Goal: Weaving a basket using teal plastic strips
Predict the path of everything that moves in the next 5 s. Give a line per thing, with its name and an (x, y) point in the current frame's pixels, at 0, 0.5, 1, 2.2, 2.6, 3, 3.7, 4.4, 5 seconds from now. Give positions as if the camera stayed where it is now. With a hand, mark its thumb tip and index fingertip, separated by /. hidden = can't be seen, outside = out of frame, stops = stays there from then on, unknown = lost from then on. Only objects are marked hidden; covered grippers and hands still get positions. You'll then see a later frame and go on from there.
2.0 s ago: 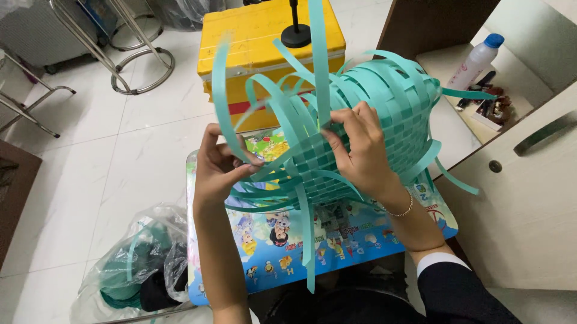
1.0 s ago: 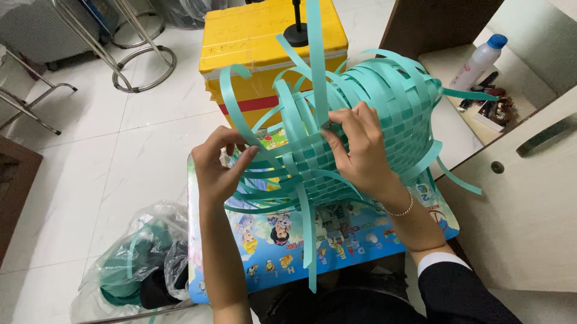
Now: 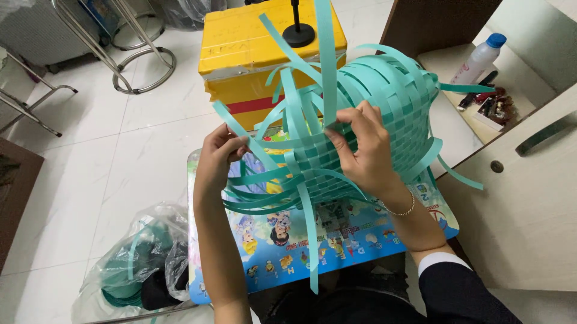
teal woven plastic basket: (344, 135) (341, 140) (342, 139) (326, 141) (314, 146) (312, 148) (295, 157) (295, 159) (290, 159)
left hand: (245, 136)/(242, 138) (259, 143)/(255, 137) (256, 133)/(256, 127) (220, 144)/(216, 140) (207, 131)/(201, 116) (212, 130)/(204, 124) (311, 156)/(314, 148) (316, 154)/(306, 156) (321, 162)/(314, 164)
right hand: (326, 126)/(328, 124) (312, 135)/(314, 129) (314, 135)/(317, 125) (368, 140)/(371, 81) (335, 145)/(339, 123) (329, 152)/(335, 135) (310, 175)/(316, 153) (312, 178)/(324, 165) (367, 139)/(356, 133)

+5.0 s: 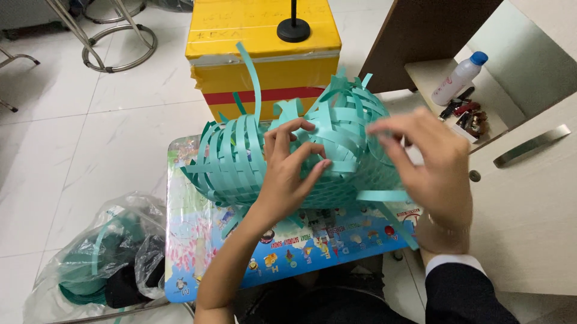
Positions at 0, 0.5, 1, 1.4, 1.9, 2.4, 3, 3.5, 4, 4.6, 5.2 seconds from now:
teal woven plastic basket: (298, 151) (298, 151) (300, 154) (302, 155) (307, 156) (312, 160) (310, 162) (315, 161) (312, 161) stops
left hand: (330, 156)/(323, 158) (331, 160)/(320, 158) (328, 158)/(319, 158) (335, 163)/(341, 161) (339, 166)/(344, 160) (341, 182)/(346, 181) (344, 182)/(343, 167) (350, 192)/(344, 173) (340, 178)/(327, 159) (336, 174)/(316, 155) (337, 185)/(322, 173)
right hand: (380, 137)/(370, 130) (350, 148)/(347, 139) (338, 144)/(340, 129) (345, 154)/(334, 152) (338, 180)/(332, 163) (346, 175)/(352, 175) (350, 156)/(358, 161) (462, 147)/(436, 146) (356, 166)/(352, 164) (373, 160)/(379, 159) (342, 165)/(339, 139)

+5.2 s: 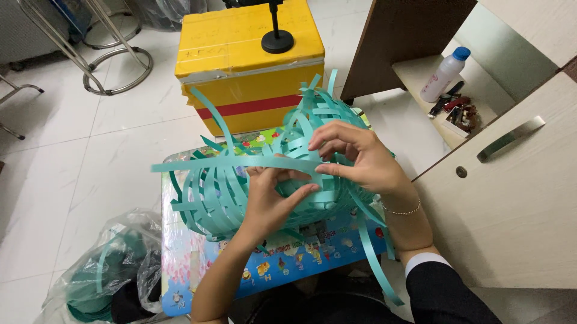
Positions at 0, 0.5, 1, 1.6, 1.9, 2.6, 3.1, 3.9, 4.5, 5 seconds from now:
left hand: (315, 189)/(300, 179) (322, 186)/(306, 171) (315, 175)/(307, 173) (323, 184)/(317, 186) (320, 179)/(308, 180) (317, 176)/(307, 174) (318, 176)/(307, 177) (320, 179)/(313, 184) (309, 169)/(302, 175) (316, 177)/(310, 182)
right hand: (315, 169)/(309, 145) (314, 175)/(309, 148) (323, 148)/(318, 140) (329, 154)/(319, 152) (335, 159)/(345, 144) (364, 120)/(364, 113) (385, 108)/(381, 96) (343, 139)/(332, 134) (394, 117)/(411, 120) (340, 127)/(328, 119)

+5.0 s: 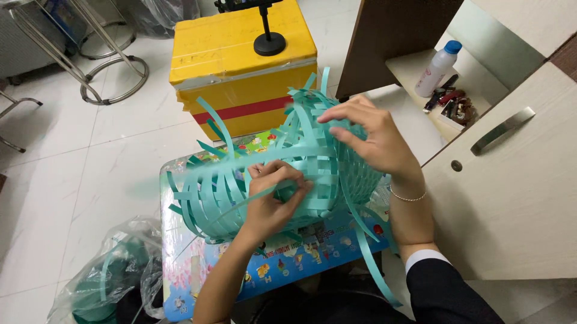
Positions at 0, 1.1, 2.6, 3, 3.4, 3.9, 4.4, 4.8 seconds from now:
teal woven plastic basket: (285, 171) (289, 170) (292, 170) (288, 173) (283, 172) (275, 176) stops
right hand: (331, 129)/(320, 121) (331, 144)/(333, 136) (331, 143)/(324, 139) (330, 180)/(329, 186) (322, 231)/(327, 218) (309, 210)/(314, 211) (314, 220)/(320, 222) (309, 213)/(315, 220)

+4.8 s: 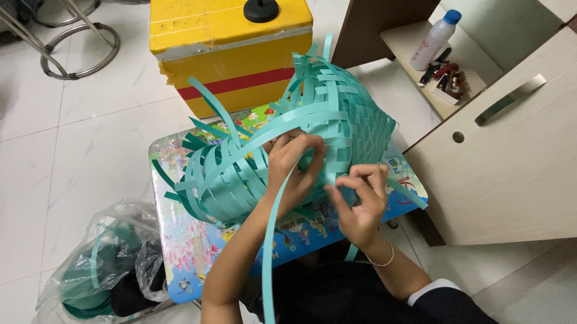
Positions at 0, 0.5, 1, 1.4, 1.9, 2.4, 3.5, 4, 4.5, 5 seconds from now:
left hand: (323, 142)/(323, 147) (316, 137)/(318, 143) (320, 148)/(320, 141) (323, 153)/(323, 144) (320, 156)/(324, 148) (330, 155)/(331, 153) (326, 158)/(327, 148) (329, 158)/(327, 149) (329, 152)/(331, 154) (330, 155)/(336, 160)
right hand: (326, 181)/(331, 188) (336, 245)/(342, 243) (475, 226)/(456, 214) (520, 152)/(515, 121) (435, 74)/(428, 62) (368, 173)/(365, 175) (372, 200)/(376, 185) (397, 249)/(408, 246) (350, 173)/(336, 171) (360, 143)/(342, 136)

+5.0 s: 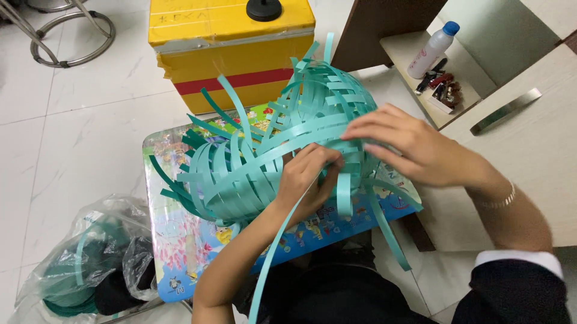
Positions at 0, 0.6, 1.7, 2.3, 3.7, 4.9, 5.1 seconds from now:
left hand: (337, 156)/(343, 161) (343, 150)/(346, 157) (343, 168)/(347, 165) (350, 170)/(360, 179) (350, 220)/(355, 214) (349, 215)/(359, 212) (351, 214)/(361, 212)
right hand: (369, 146)/(351, 138) (370, 160)/(360, 158) (367, 51)/(352, 48) (369, 87)/(360, 86) (322, 154)/(326, 159) (310, 148)/(312, 155) (293, 128)/(291, 133)

